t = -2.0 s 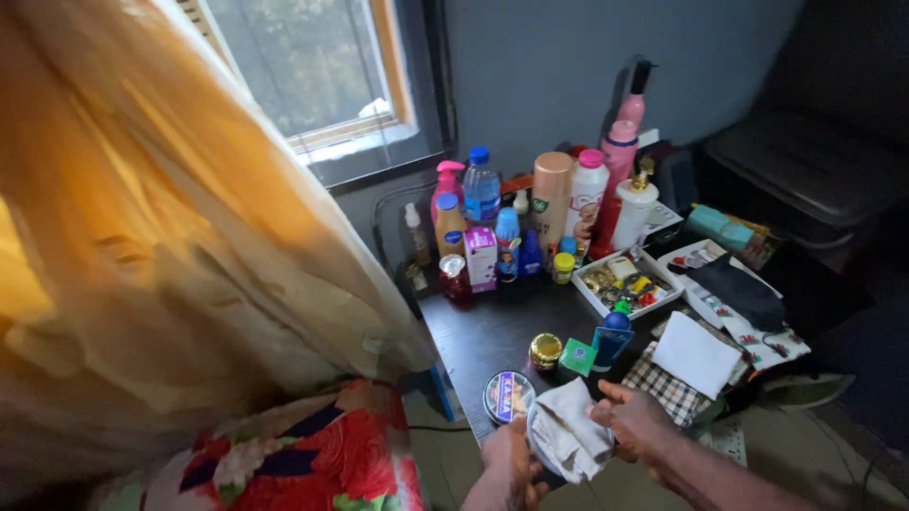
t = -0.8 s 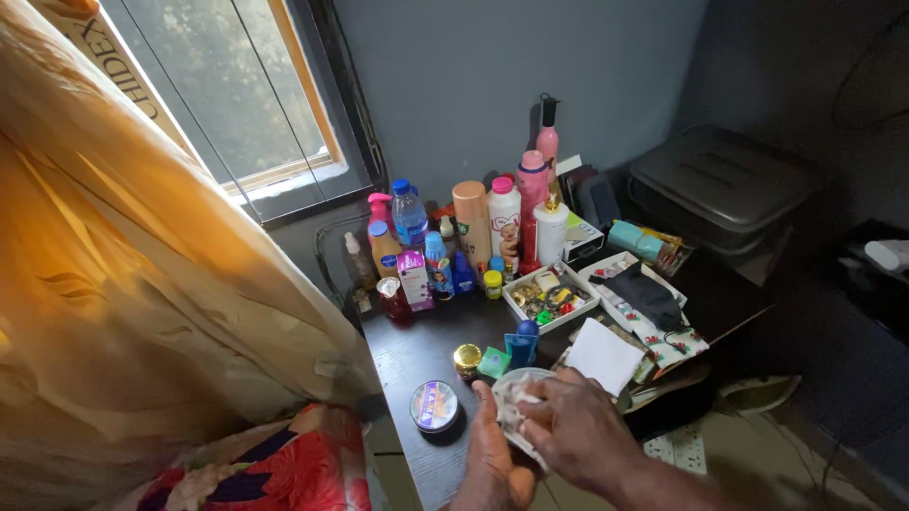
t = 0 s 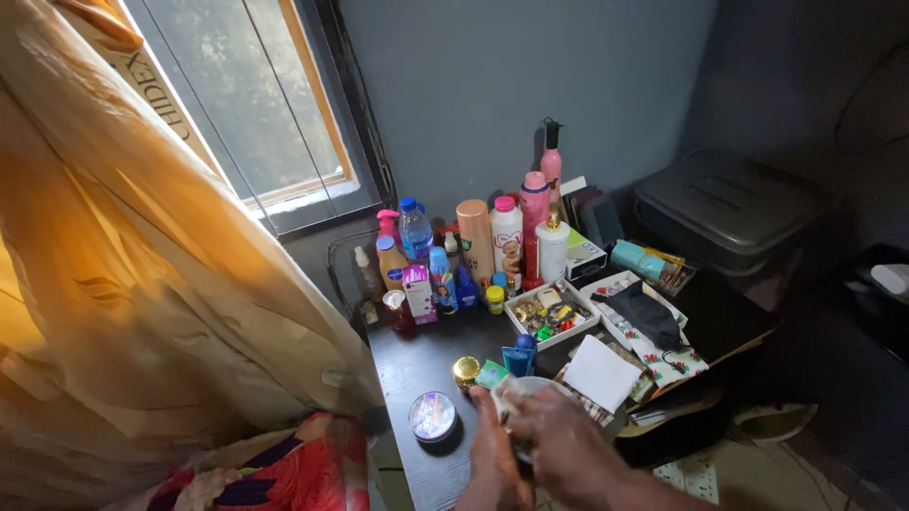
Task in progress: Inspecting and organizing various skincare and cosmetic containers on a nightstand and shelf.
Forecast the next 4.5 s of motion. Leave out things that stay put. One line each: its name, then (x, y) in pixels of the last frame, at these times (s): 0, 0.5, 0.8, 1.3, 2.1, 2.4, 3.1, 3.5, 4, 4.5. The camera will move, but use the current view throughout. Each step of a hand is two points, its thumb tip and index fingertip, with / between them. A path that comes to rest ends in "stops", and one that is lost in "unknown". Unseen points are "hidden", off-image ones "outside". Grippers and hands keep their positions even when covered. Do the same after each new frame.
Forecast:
beige cleaning cloth: (504, 396) (502, 410) (540, 386) (543, 419) (530, 449) (505, 425) (472, 414) (466, 420) (499, 404) (604, 379)
round clear plastic tub with lid: (530, 393) (525, 396) (518, 420) (494, 416) (490, 404) (473, 376) (453, 366) (449, 360) (479, 340) (580, 313)
left hand: (471, 392)/(522, 392) (463, 386)/(516, 388) (467, 385)/(496, 392) (444, 391)/(477, 393) (430, 379)/(473, 382) (425, 362)/(445, 363) (407, 358)/(434, 359) (401, 351)/(439, 355) (424, 328)/(462, 336) (534, 303)/(573, 316)
right hand: (528, 440)/(506, 435) (531, 455)/(499, 424) (552, 406)/(546, 388) (554, 429)/(526, 403) (527, 418)/(514, 408) (519, 411)/(505, 393) (475, 411)/(464, 408) (471, 356)/(467, 359) (509, 332)/(505, 351) (618, 304)/(601, 307)

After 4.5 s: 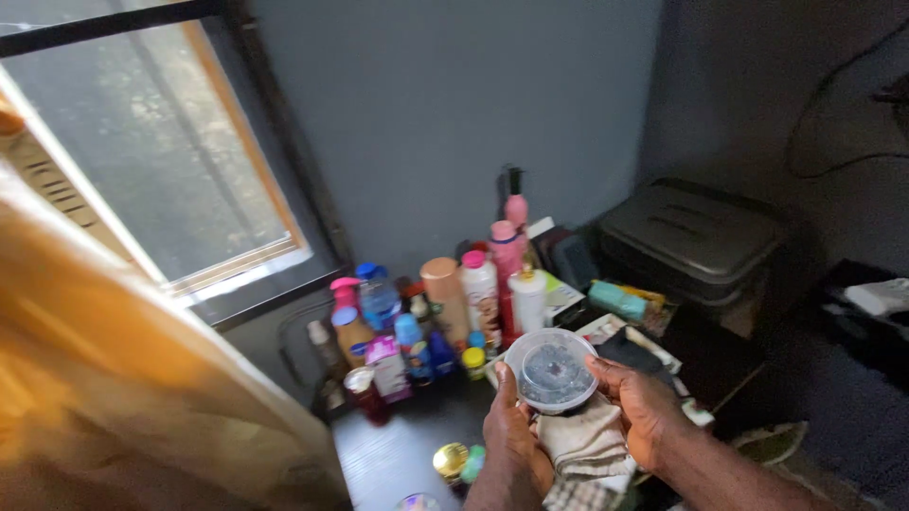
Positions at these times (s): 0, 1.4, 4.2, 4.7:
beige cleaning cloth: (585, 447) (633, 353) (544, 323) hidden
round clear plastic tub with lid: (551, 370) (602, 295) (513, 278) hidden
left hand: (500, 365)/(544, 373) (590, 325)/(595, 320) (530, 306)/(525, 306) unknown
right hand: (591, 359)/(573, 360) (636, 299)/(626, 305) (548, 292)/(531, 291) (581, 250)/(567, 275)

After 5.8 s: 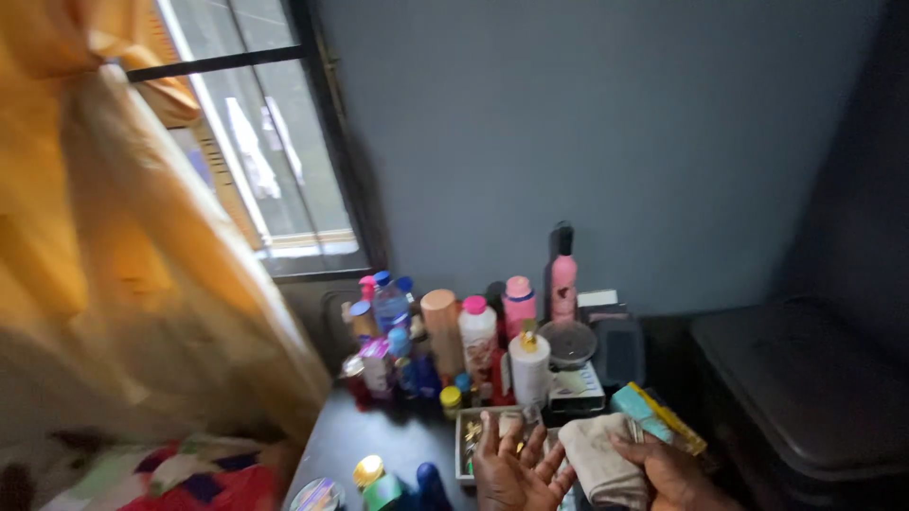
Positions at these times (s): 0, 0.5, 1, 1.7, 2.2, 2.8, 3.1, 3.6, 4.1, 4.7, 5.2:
beige cleaning cloth: (604, 457) outside outside outside outside outside (216, 504) stops
left hand: (484, 417)/(522, 424) (443, 493)/(497, 484) outside outside outside outside outside outside outside outside/(369, 510) outside
right hand: (613, 440)/(600, 433) (584, 478)/(571, 470) outside/(472, 506) outside outside/(418, 490) outside/(419, 502) outside/(442, 503) outside/(412, 504) outside/(347, 508) outside/(354, 500) outside/(400, 508)

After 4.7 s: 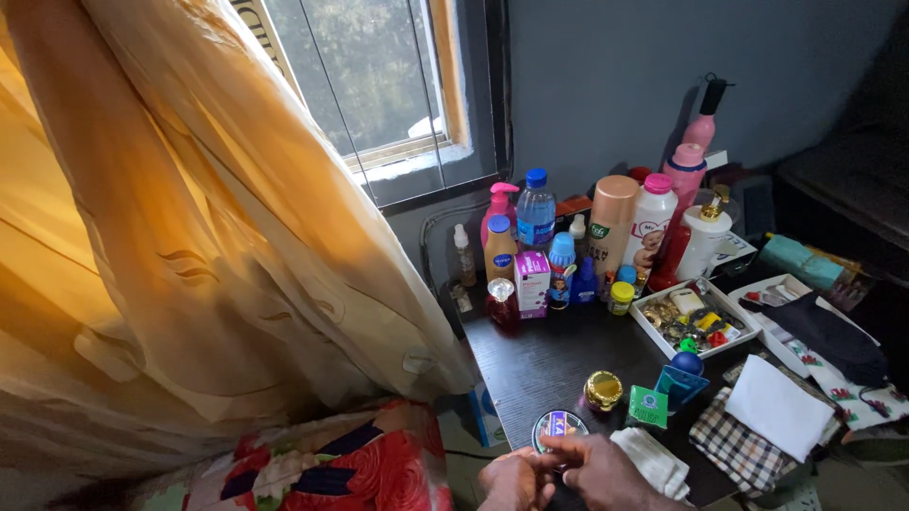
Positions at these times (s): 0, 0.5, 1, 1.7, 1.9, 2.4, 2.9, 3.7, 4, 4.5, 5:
beige cleaning cloth: (652, 461) (652, 461) (652, 461) (652, 461) (652, 461) (652, 461) (652, 461) (666, 492) outside outside hidden
round black KAMA tin: (560, 433) (560, 433) (560, 433) (560, 433) (560, 433) (555, 446) (560, 459) (578, 468) (629, 482) outside outside
left hand: (538, 454)/(535, 448) (559, 465)/(561, 461) (534, 494)/(542, 492) (506, 459)/(518, 465) (503, 443)/(525, 455) (523, 443)/(529, 440) (540, 453)/(537, 445) (552, 454)/(557, 443) (591, 455)/(605, 442) (613, 442)/(651, 442) (685, 505)/(729, 484)
right hand: (570, 479)/(543, 440) (605, 471)/(601, 433) (627, 493)/(614, 463) (601, 486)/(599, 446) (595, 492)/(585, 446) (589, 463)/(592, 427) (672, 483)/(677, 464) (686, 510)/(675, 479) (661, 467)/(648, 442) (684, 509)/(666, 456) outside

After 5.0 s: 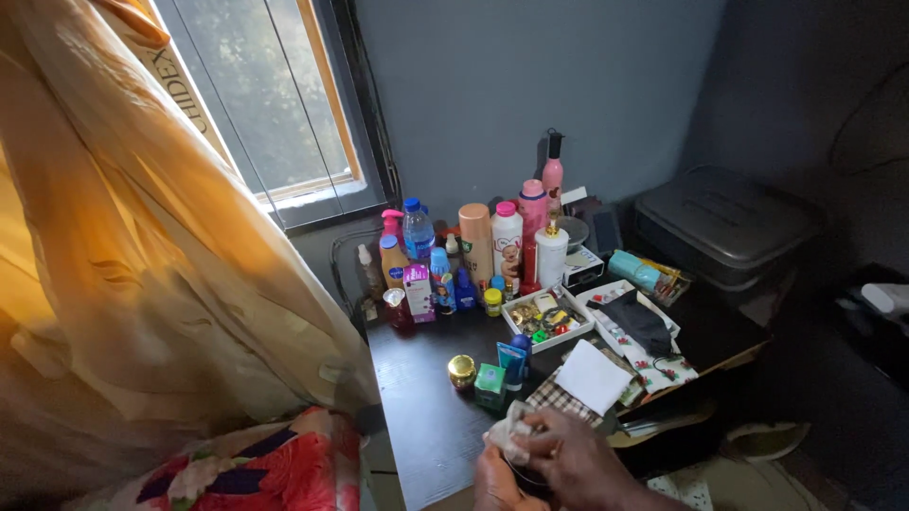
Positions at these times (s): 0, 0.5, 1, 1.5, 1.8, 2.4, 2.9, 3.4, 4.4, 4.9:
beige cleaning cloth: (511, 433) (461, 459) (448, 428) (406, 418) (381, 377) (384, 336) (422, 333) (436, 324) (423, 297) (425, 326)
round black KAMA tin: (528, 476) (499, 484) (483, 433) (438, 390) (421, 369) (423, 354) (423, 348) (433, 349) (439, 349) (430, 355)
left hand: (493, 430)/(527, 413) (475, 432)/(518, 420) (420, 442)/(481, 445) (398, 359)/(438, 368) (388, 334)/(421, 365) (409, 333)/(421, 353) (398, 329)/(420, 340) (417, 338)/(423, 353) (423, 339)/(429, 355) (406, 332)/(412, 343)
right hand: (522, 463)/(511, 444) (514, 461)/(479, 444) (505, 417)/(495, 399) (477, 396)/(470, 380) (453, 369)/(446, 357) (432, 339)/(432, 322) (445, 325)/(434, 322) (450, 321)/(439, 320) (445, 322)/(439, 310) (443, 331)/(422, 340)

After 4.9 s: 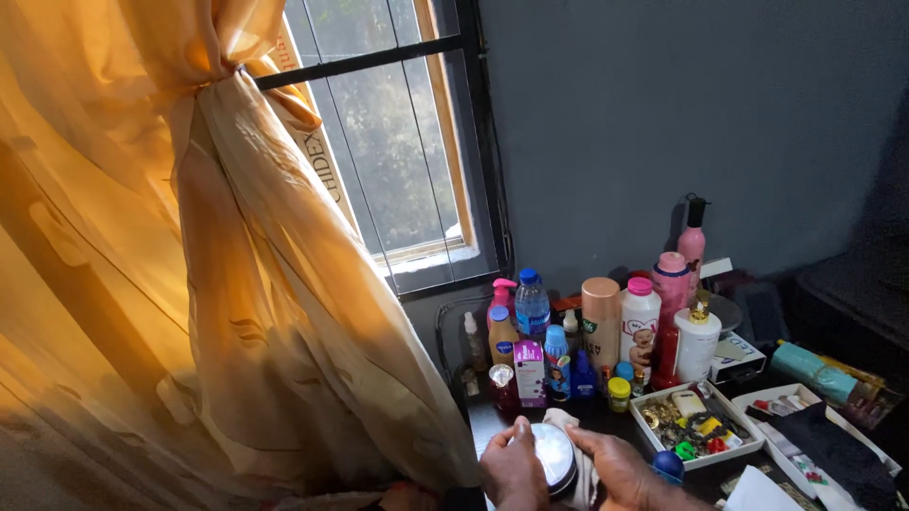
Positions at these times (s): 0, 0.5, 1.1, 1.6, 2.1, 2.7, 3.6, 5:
beige cleaning cloth: (577, 451) (573, 486) outside outside (563, 506) (595, 508) outside outside
round black KAMA tin: (551, 457) (532, 474) (545, 494) (550, 481) (567, 449) (599, 447) (626, 469) (614, 419)
left hand: (523, 422)/(528, 436) (500, 438)/(514, 454) (506, 462)/(526, 479) (514, 457)/(535, 479) (536, 460)/(544, 452) (584, 467)/(591, 460) (599, 485)/(604, 483) (537, 493)/(539, 506)
right hand: (567, 428)/(540, 435) (562, 447)/(559, 462) (561, 490)/(575, 472) (562, 472)/(564, 465) (584, 454)/(588, 433) (614, 455)/(602, 450) (659, 497)/(655, 499) (613, 448)/(627, 434)

